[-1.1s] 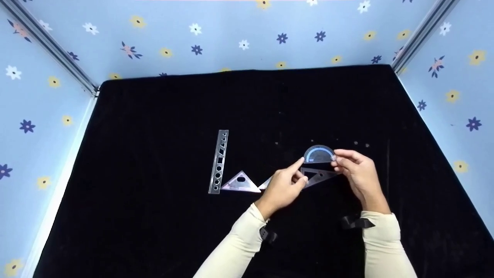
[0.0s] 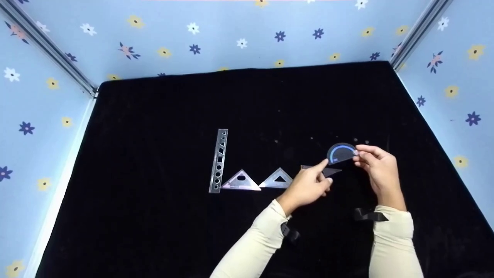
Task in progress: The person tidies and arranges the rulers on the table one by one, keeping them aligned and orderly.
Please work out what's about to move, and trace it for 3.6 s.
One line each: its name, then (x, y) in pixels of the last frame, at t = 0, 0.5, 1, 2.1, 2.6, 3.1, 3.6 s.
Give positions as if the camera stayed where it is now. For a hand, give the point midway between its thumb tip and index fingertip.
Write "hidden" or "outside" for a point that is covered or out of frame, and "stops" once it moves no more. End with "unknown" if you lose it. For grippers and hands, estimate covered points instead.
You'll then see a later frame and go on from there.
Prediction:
clear protractor with blue arc: (342, 154) (347, 155) (351, 157) (353, 157) stops
left hand: (324, 165) (331, 167) (336, 169) stops
right hand: (350, 146) (356, 148) (360, 149) (360, 150) (360, 150) (361, 151) (365, 149)

